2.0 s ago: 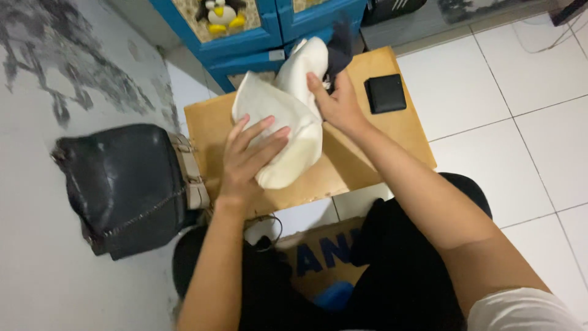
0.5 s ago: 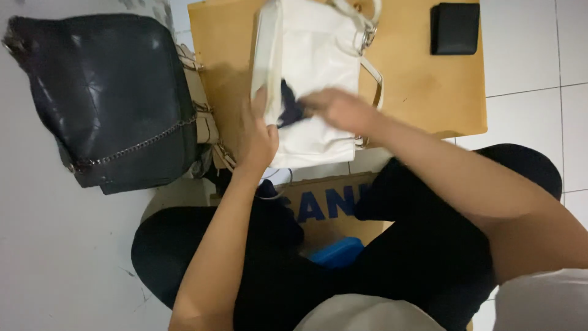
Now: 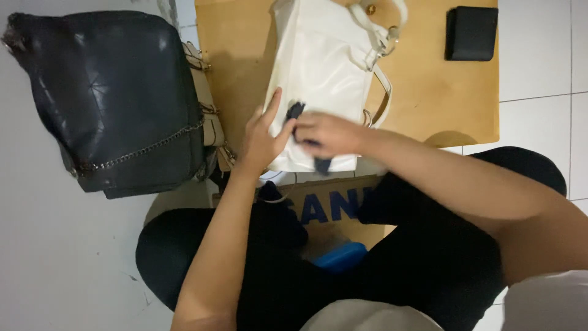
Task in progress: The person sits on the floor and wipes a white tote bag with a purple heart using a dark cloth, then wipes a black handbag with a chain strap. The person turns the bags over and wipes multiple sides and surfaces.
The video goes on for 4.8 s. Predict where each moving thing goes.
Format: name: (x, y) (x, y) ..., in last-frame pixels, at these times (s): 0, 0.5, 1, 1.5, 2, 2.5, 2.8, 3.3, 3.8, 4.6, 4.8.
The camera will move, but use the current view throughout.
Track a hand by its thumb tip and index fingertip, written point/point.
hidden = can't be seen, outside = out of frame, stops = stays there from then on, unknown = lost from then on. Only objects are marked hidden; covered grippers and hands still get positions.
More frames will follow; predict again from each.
white tote bag with purple heart: (322, 81) (317, 71) (315, 80) (323, 83) (329, 77) (333, 80) (322, 71) (318, 80) (317, 63) (316, 77) (315, 84)
dark wiping cloth: (308, 136) (303, 84) (316, 76) (332, 75) (336, 58) (319, 74) (263, 103) (299, 7) (274, 102) outside (248, 64)
left hand: (292, 126)/(278, 94) (302, 142)/(266, 76) (304, 146)/(270, 76) (308, 147)/(281, 76) (304, 132)/(261, 84) (275, 102)/(268, 124) (258, 122)/(247, 96) (300, 133)/(284, 103) (300, 135)/(284, 112) (299, 129)/(282, 99) (297, 133)/(281, 104)
right hand: (302, 149)/(300, 145) (314, 100)/(294, 80) (320, 86)/(308, 84) (332, 89)/(332, 84) (347, 71)/(349, 69) (341, 57)/(333, 60) (276, 114)/(267, 105) outside (290, 96)/(275, 95) outside (277, 55)/(256, 44)

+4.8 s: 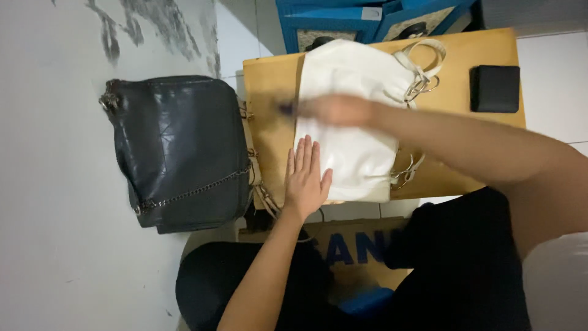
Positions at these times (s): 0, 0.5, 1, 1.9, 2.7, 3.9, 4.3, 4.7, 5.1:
white tote bag with purple heart: (349, 127) (352, 125) (350, 112) (350, 113) (352, 114) (354, 119) (350, 117) (352, 114) (366, 119)
dark wiping cloth: (288, 109) (329, 38) (313, 166) (327, 154) (338, 171) (339, 71) (371, 63) (345, 166) (448, 82)
left hand: (331, 171)/(317, 143) (339, 171)/(316, 140) (310, 197)/(293, 179) (336, 153)/(315, 127) (332, 157)/(319, 126) (352, 182)/(336, 137) (350, 183)/(305, 130) (345, 184)/(304, 131) (336, 169)/(321, 153)
right hand: (316, 101)/(297, 92) (338, 73)/(321, 57) (329, 187)/(318, 191) (338, 181)/(332, 184) (346, 192)/(334, 189) (353, 84)/(353, 77) (384, 73)/(391, 69) (365, 158)/(365, 160) (481, 64)/(466, 60)

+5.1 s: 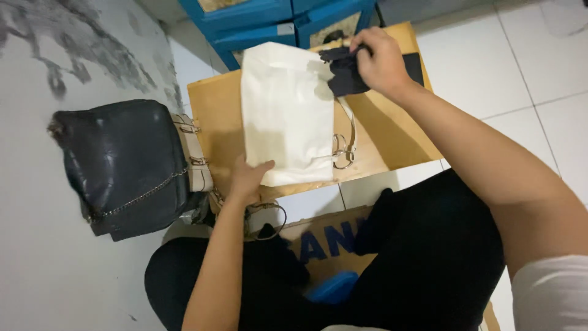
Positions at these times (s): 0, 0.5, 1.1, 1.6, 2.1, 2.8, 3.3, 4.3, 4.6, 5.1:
white tote bag with purple heart: (288, 114) (352, 130) (326, 120) (320, 127) (298, 97) (320, 124) (302, 127) (286, 88) (311, 121) (308, 120)
dark wiping cloth: (346, 72) (343, 109) (336, 125) (328, 87) (331, 42) (333, 32) (283, 117) (342, 53) (360, 57) (306, 125)
left hand: (274, 162)/(262, 152) (308, 165)/(295, 163) (308, 161)/(285, 148) (263, 116)/(268, 133) (253, 113)/(272, 130) (300, 170)/(296, 153) (285, 163)/(285, 124) (279, 159)/(302, 133) (333, 169)/(322, 141) (252, 91)/(289, 89)
right hand: (367, 53)/(354, 52) (347, 85)/(348, 64) (335, 109)/(328, 90) (332, 78)/(349, 89) (325, 36)/(339, 52) (333, 23)/(334, 20) (288, 107)/(286, 91) (330, 19)/outside (367, 49)/(366, 41) (326, 95)/(320, 103)

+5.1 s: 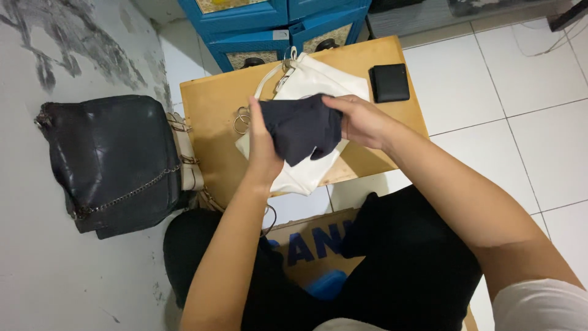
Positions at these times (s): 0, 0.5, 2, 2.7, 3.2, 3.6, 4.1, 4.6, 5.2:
dark wiping cloth: (301, 127) (302, 113) (302, 144) (306, 143) (291, 127) (279, 140) (238, 127) (243, 168) (310, 122)
left hand: (251, 92)/(286, 92) (297, 124)/(279, 103) (280, 153)/(267, 132) (276, 155)/(268, 132) (276, 156)/(269, 131) (269, 154)/(242, 132) (247, 146)/(241, 144) (244, 144)/(242, 143) (246, 132)/(230, 121)
right hand: (321, 99)/(314, 106) (331, 97)/(331, 70) (292, 170)/(280, 145) (302, 168)/(286, 160) (298, 152)/(285, 141) (285, 175)/(269, 160) (249, 152)/(238, 140) (272, 162)/(259, 163) (313, 154)/(297, 135)

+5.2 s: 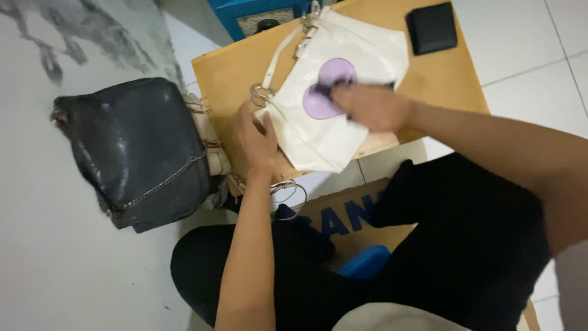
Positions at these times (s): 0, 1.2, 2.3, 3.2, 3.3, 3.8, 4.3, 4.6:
white tote bag with purple heart: (329, 90) (313, 97) (320, 99) (336, 129) (339, 135) (424, 177) (417, 171) (412, 133)
dark wiping cloth: (342, 92) (350, 44) (346, 56) (401, 82) stops
left hand: (266, 112)/(248, 100) (330, 88)/(327, 63) (332, 77)/(318, 48) (316, 95)/(315, 78) (323, 98)/(330, 87) (303, 144)/(282, 115) (252, 111)/(298, 112) (294, 111)/(230, 91)
right hand: (340, 128)/(321, 109) (331, 57)/(329, 30) (356, 76)/(343, 62) (361, 112)/(361, 50) (360, 93)/(354, 72) (399, 77)/(432, 70) outside outside

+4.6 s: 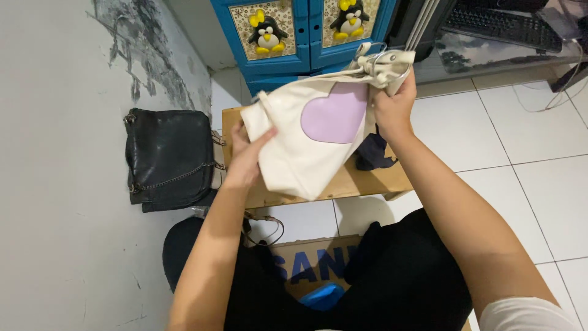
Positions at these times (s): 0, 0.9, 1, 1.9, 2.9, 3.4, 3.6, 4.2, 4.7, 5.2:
white tote bag with purple heart: (317, 129) (271, 102) (270, 112) (275, 103) (259, 123) stops
black handbag with chain strap: (170, 159) (170, 159) (170, 159) (170, 159) (176, 150) (187, 127) (230, 107) (293, 111) (263, 90) (313, 141)
left hand: (275, 131)/(242, 119) (240, 95)/(205, 84) (242, 104)/(212, 72) (281, 128)/(267, 115) (187, 181)/(142, 168) (185, 165)/(141, 165) (194, 143)/(190, 147) (296, 115)/(301, 123) (262, 107)/(264, 108) (296, 142)/(293, 132)
right hand: (371, 79)/(384, 63) (314, 86)/(317, 77) (305, 100)/(321, 85) (323, 103)/(326, 75) (206, 152)/(219, 143) (206, 126)/(207, 109) (255, 110)/(254, 93) (322, 127)/(327, 102) (334, 148)/(329, 147) (345, 117)/(343, 128)

